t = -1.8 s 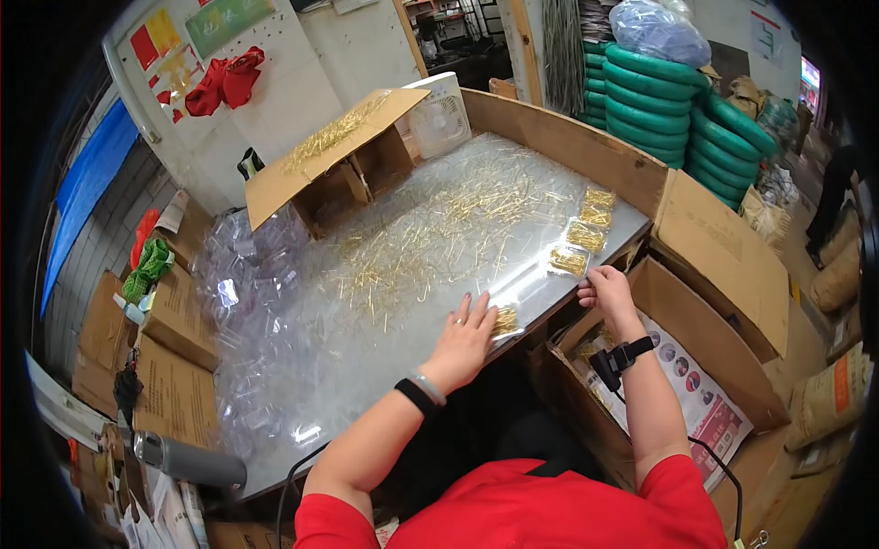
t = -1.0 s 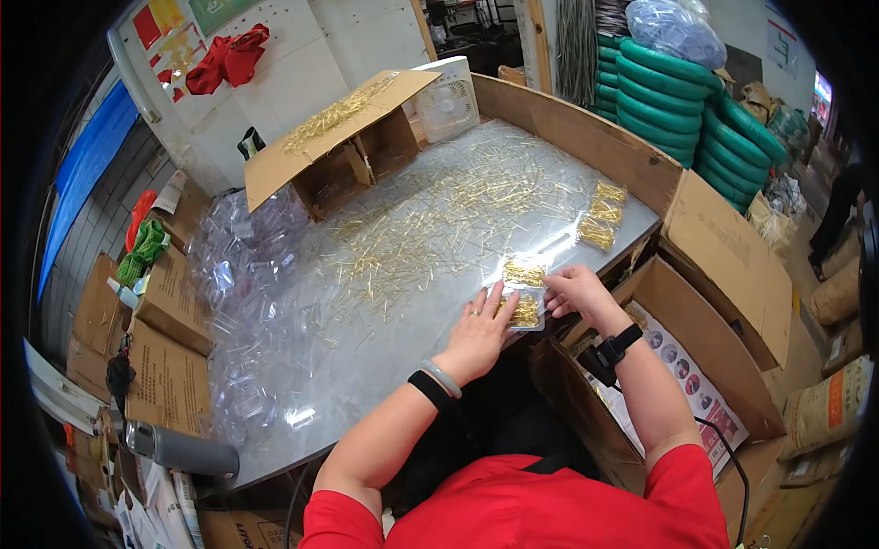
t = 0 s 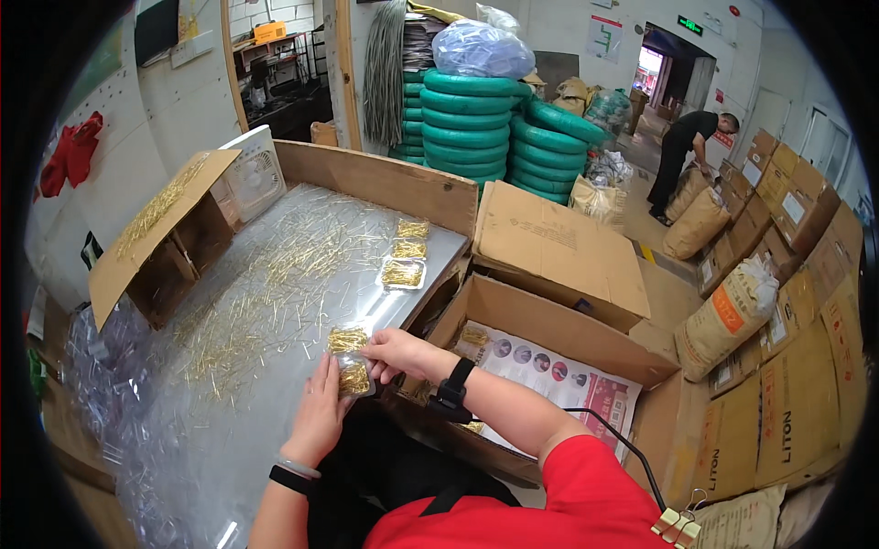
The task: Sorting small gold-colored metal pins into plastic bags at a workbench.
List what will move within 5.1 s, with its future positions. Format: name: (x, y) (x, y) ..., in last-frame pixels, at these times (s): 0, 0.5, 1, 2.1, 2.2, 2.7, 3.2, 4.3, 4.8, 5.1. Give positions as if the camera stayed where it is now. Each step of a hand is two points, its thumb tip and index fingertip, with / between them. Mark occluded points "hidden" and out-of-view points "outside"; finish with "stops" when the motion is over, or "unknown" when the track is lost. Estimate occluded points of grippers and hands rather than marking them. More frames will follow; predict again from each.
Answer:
clear plastic pack of gold pins: (353, 376) (363, 377) (451, 355) (496, 377) (496, 373) stops
clear plastic pack of gold pins: (347, 339) (369, 338) (461, 317) (508, 357) (509, 353) stops
clear plastic pack of gold pins: (402, 274) (402, 274) (402, 274) (402, 274) (402, 274) (402, 274) (402, 274) (409, 275) (468, 330) (491, 395)
left hand: (347, 402)/(332, 360) (363, 412)/(327, 358) (329, 460)/(282, 408) (298, 482)/(261, 446) (298, 482)/(262, 445) (299, 481)/(265, 445) (305, 482)/(272, 445) (306, 467)/(276, 443) (301, 473)/(273, 447) (296, 473)/(270, 448)
right hand: (358, 347)/(364, 360) (382, 349)/(386, 358) (483, 333)/(484, 343) (517, 372)/(518, 378) (517, 367)/(517, 374) (524, 361)/(530, 368) (472, 400)/(473, 398) (428, 269)/(430, 277) (491, 328)/(489, 334) (512, 394)/(511, 398)

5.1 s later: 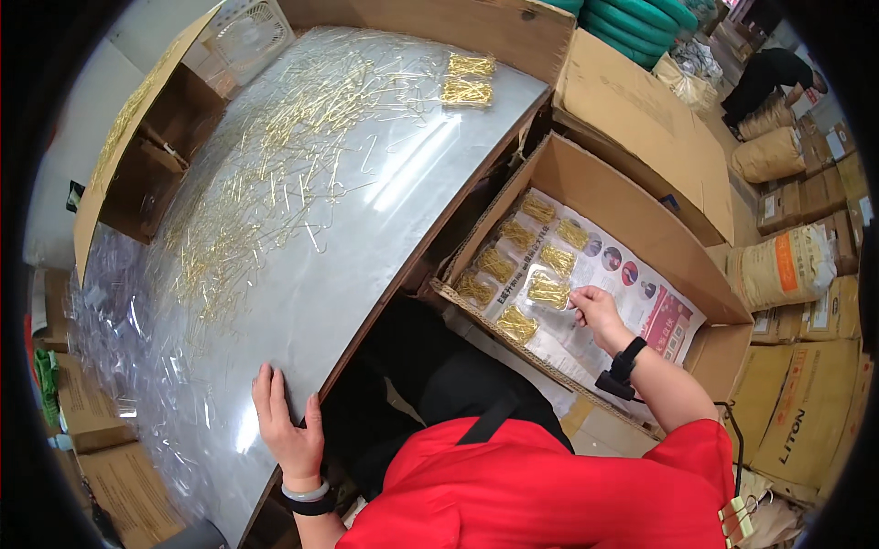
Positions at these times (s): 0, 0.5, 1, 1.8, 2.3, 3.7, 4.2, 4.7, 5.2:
clear plastic pack of gold pins: (467, 92) (467, 92) (467, 92) (470, 93) (480, 100) (559, 348) (550, 352) stops
clear plastic pack of gold pins: (471, 66) (471, 66) (471, 66) (474, 69) (491, 74) (574, 320) (571, 328) stops
right hand: (571, 291)/(569, 297) (554, 300)/(552, 307) (567, 231)/(564, 240) (495, 77)/(497, 85) (510, 81)/(508, 89) (581, 341)/(579, 348) (573, 359)/(570, 370) (573, 350)/(571, 362) (574, 348)/(573, 363)

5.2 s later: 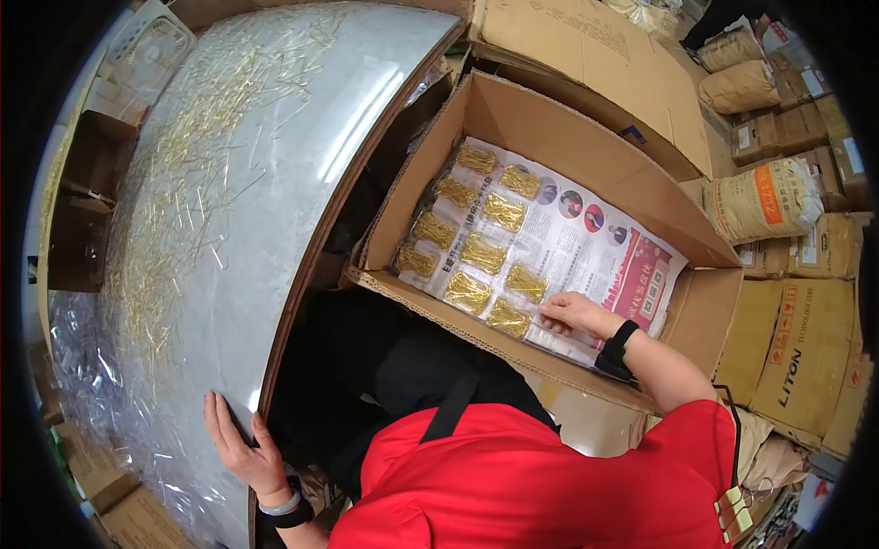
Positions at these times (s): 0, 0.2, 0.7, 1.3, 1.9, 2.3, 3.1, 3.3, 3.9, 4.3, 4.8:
small bunch of gold pins: hidden hidden hidden hidden hidden hidden hidden hidden hidden (181, 336) (200, 369)
left hand: (249, 413)/(215, 395) (248, 412)/(216, 394) (249, 401)/(218, 385) (247, 395)/(214, 382) (247, 380)/(213, 368) (248, 384)/(214, 372) (253, 397)/(219, 382) (253, 392)/(224, 380) (233, 433)/(214, 427) (243, 427)/(213, 423) (253, 433)/(217, 427)
right hand: (540, 308)/(543, 323) (558, 279)/(554, 283) (583, 210)/(581, 193) (616, 175)/(612, 159) (636, 164)/(638, 135) (626, 172)/(642, 141) (626, 181)/(645, 151) (627, 173)/(644, 136) (213, 310)/(191, 294) (216, 357)/(188, 334) (249, 409)/(211, 374)

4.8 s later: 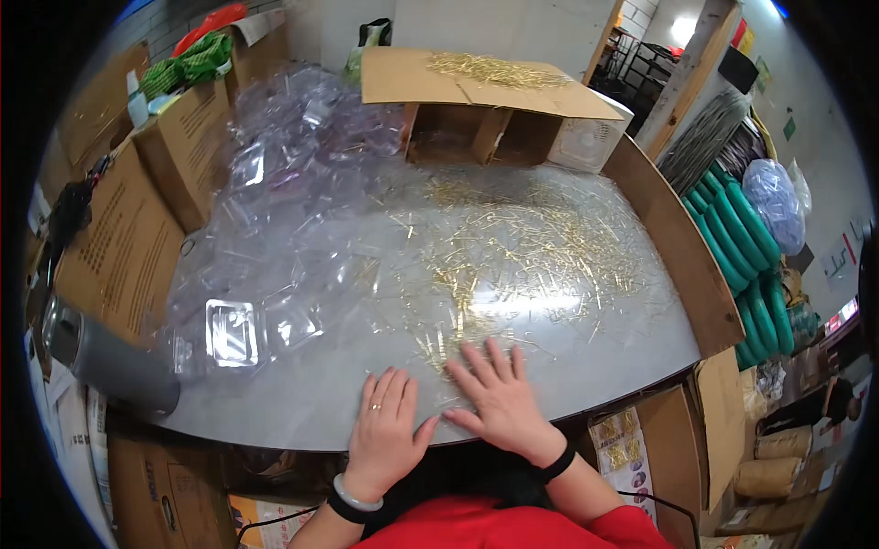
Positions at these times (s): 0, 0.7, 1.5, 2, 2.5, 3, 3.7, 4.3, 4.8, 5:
small bunch of gold pins: (457, 343) (466, 336) (475, 340) (462, 348) (455, 388) (446, 384) (446, 377) (452, 388) (458, 396) (453, 395)
left hand: (433, 419)/(412, 380) (423, 411)/(408, 375) (450, 427)/(420, 369) (455, 429)/(428, 368) (467, 418)/(438, 360) (458, 410)/(452, 366) (458, 406)/(448, 366) (466, 417)/(443, 359) (451, 416)/(452, 371) (449, 415)/(443, 366)
right hand: (452, 405)/(459, 356) (449, 404)/(451, 362) (463, 387)/(469, 354) (461, 392)/(463, 358) (478, 399)/(468, 380) (480, 377)/(465, 358) (490, 339)/(478, 318) (482, 413)/(493, 366) (472, 418)/(461, 371) (466, 419)/(461, 374)

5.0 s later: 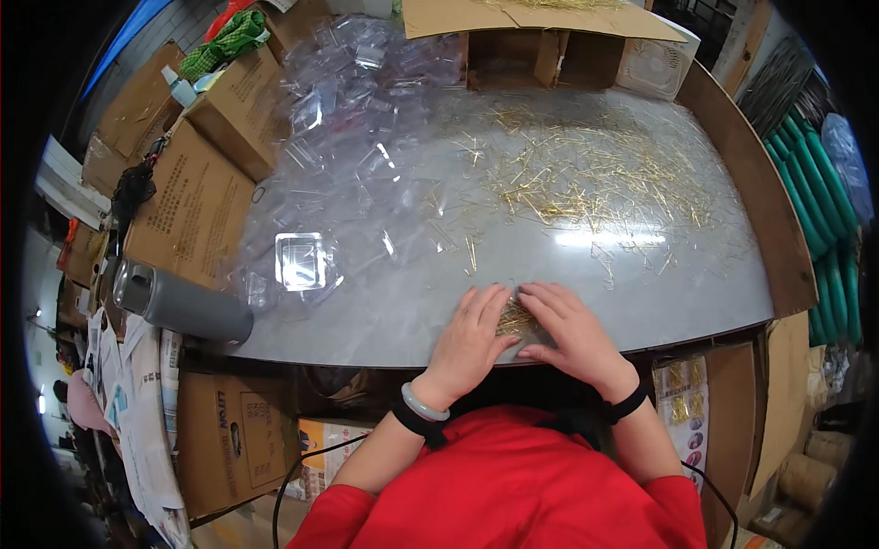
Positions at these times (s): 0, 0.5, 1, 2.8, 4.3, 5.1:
small bunch of gold pins: (515, 318) (491, 317) (497, 316) (525, 317) (509, 318) (498, 321)
left hand: (510, 339)/(506, 287) (480, 339)/(468, 300) (486, 341)/(489, 295) (514, 332)/(520, 285) (508, 337)/(504, 274) (492, 344)/(476, 283)
right hand: (526, 344)/(523, 297) (509, 348)/(509, 296) (526, 327)/(515, 299) (543, 335)/(546, 269) (519, 327)/(514, 299) (528, 334)/(514, 311)

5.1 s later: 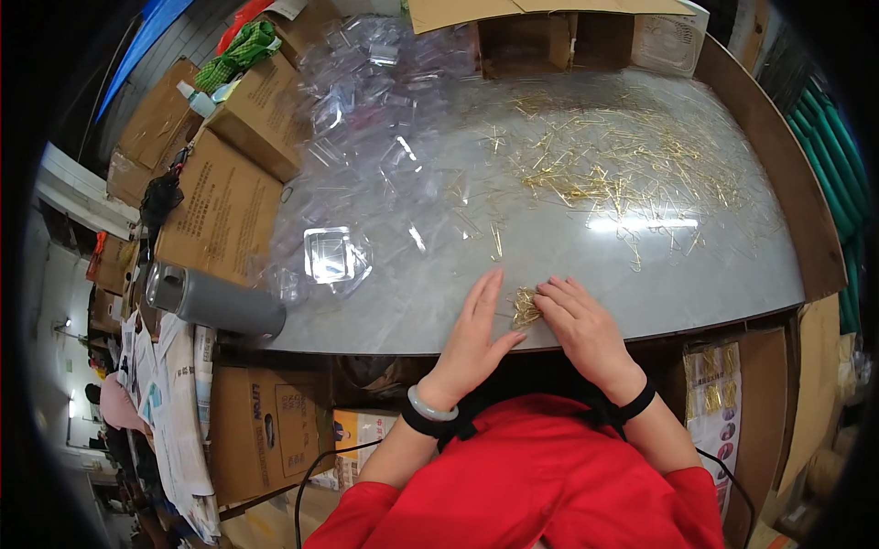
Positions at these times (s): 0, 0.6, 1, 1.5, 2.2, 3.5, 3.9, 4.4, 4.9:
small bunch of gold pins: (525, 307) (530, 304) (532, 302) (531, 301) (533, 301) (508, 352) (511, 317) (539, 319) (540, 318)
clear plastic blister tray: hidden hidden hidden (426, 232) (492, 315) (511, 364) (511, 319) (539, 319) (540, 317)
left hand: (519, 331)/(500, 269) (534, 320)/(533, 281) (461, 271)/(451, 233) (449, 246)/(442, 226) (475, 315)/(479, 303) (494, 331)/(519, 326) (512, 331)/(502, 300) (532, 339)/(526, 296) (535, 342)/(522, 292)
right hand: (556, 319)/(540, 296) (551, 318)/(539, 294) (560, 313)/(547, 296) (550, 313)/(543, 296) (559, 313)/(546, 294) (531, 368)/(517, 353) (534, 334)/(519, 320) (565, 329)/(558, 304) (561, 320)/(553, 300)

